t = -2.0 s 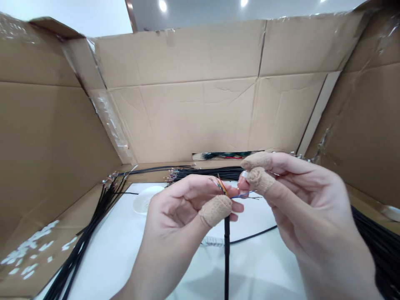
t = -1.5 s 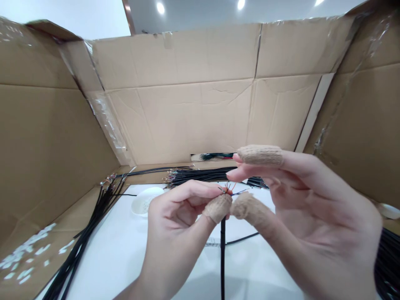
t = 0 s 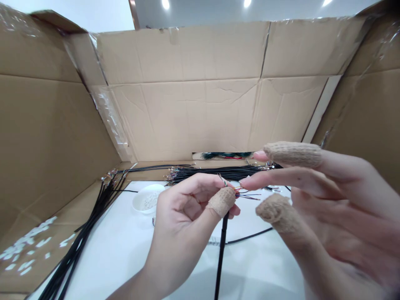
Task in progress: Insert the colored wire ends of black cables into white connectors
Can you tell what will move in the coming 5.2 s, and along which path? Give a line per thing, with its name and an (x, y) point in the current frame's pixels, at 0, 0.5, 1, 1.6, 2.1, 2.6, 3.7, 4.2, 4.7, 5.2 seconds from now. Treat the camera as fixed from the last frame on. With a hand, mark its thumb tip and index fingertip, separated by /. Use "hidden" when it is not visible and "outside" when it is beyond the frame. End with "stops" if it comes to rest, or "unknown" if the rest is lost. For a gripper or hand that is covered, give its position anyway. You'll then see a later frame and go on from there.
black cable with colored wire ends: (221, 250) (216, 247) (204, 253) (209, 248) (212, 254) (202, 268) (223, 267) (218, 296) (220, 295) outside
small white connector: hidden (243, 175) (224, 169) (226, 170) (226, 175) (226, 180) hidden (233, 207) (240, 206) (236, 206)
left hand: (239, 192)/(235, 192) (231, 183)/(228, 187) (217, 172)/(214, 177) (223, 174)/(225, 184) (229, 184)/(228, 188) (225, 183)/(219, 188) (243, 208)/(241, 220) (240, 224)/(237, 246) (240, 227)/(234, 246) (241, 224)/(227, 247)
right hand: (258, 193)/(277, 163) (238, 201)/(256, 164) (214, 221)/(199, 204) (236, 197)/(227, 174) (230, 200)/(224, 193) unknown

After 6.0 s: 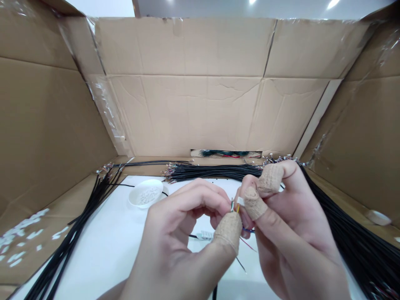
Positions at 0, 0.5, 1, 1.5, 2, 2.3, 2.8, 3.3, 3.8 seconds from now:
black cable with colored wire ends: (215, 292) (214, 293) (213, 295) (233, 211) (214, 273) (216, 274) (218, 273) (214, 262) (212, 263)
left hand: (238, 215)/(243, 231) (234, 218)/(243, 226) (256, 208)/(244, 208) (236, 213)/(250, 229) (231, 217)/(247, 226) (235, 215)/(243, 229) (239, 220)/(243, 225) (231, 215)/(251, 226) (235, 219)/(257, 225)
right hand: (242, 190)/(269, 203) (241, 189)/(265, 199) (239, 190)/(260, 203) (239, 188)/(262, 192) (242, 191)/(244, 186) (238, 188)/(250, 188) (239, 190)/(254, 191) (240, 187)/(261, 191) (236, 191)/(251, 185)

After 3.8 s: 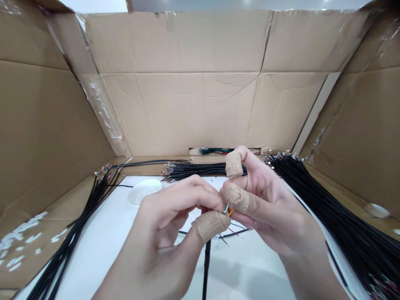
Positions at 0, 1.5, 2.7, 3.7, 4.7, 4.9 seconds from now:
black cable with colored wire ends: (206, 267) (199, 247) (201, 203) (208, 228) (212, 224) (214, 227)
small white connector: hidden hidden (223, 185) (225, 196) hidden hidden
left hand: (231, 219)/(252, 226) (206, 184)/(205, 206) (209, 197)/(225, 193) (211, 201)/(222, 201) (216, 196)/(220, 210) (216, 204)/(219, 207)
right hand: (229, 191)/(245, 185) (192, 175)/(215, 170) (225, 184)/(233, 175) (224, 205)/(237, 180) (214, 183)/(224, 176) (213, 186)/(224, 175)

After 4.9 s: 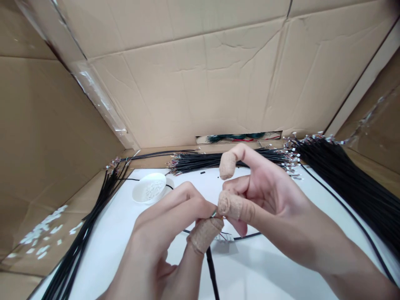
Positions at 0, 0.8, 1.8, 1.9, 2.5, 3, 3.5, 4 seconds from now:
black cable with colored wire ends: (212, 271) (214, 276) (195, 278) (193, 278) (195, 290) outside hidden hidden
left hand: (217, 226)/(221, 234) (221, 175)/(219, 186) (221, 170)/(216, 197) (220, 172)/(217, 198) (219, 196)/(223, 225) (240, 234)/(265, 267) unknown
right hand: (208, 209)/(229, 184) (212, 164)/(223, 158) (213, 160)/(222, 153) (211, 159)/(223, 156) (215, 168)/(222, 169) (218, 219)/(240, 181) unknown

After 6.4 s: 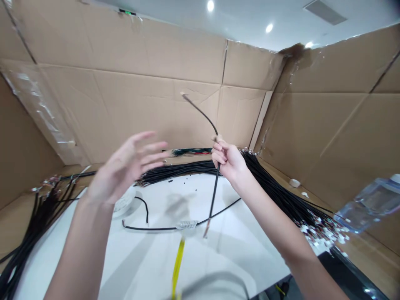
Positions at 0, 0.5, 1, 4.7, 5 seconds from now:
left hand: (134, 148)/(154, 136) (131, 172)/(146, 170) (125, 175)/(138, 173) (189, 179)/(192, 179) (186, 179)/(190, 178)

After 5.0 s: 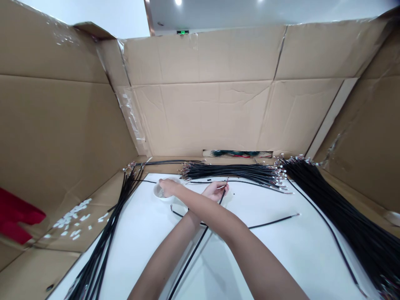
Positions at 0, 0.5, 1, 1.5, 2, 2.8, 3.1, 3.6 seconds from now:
black cable with colored wire ends: (197, 246) (196, 249) (197, 239) (213, 221) (234, 224) (237, 225) (239, 222) (242, 227)
small white connector: hidden hidden hidden (241, 161) (243, 165) (249, 168) (265, 167) (261, 173)
left hand: (226, 178)/(230, 177) (226, 175)/(228, 175) (214, 163)/(216, 159) (230, 161)/(229, 161) (244, 172)/(238, 169) (243, 172)/(233, 165) (251, 170)/(231, 164) (263, 182)/(245, 181)

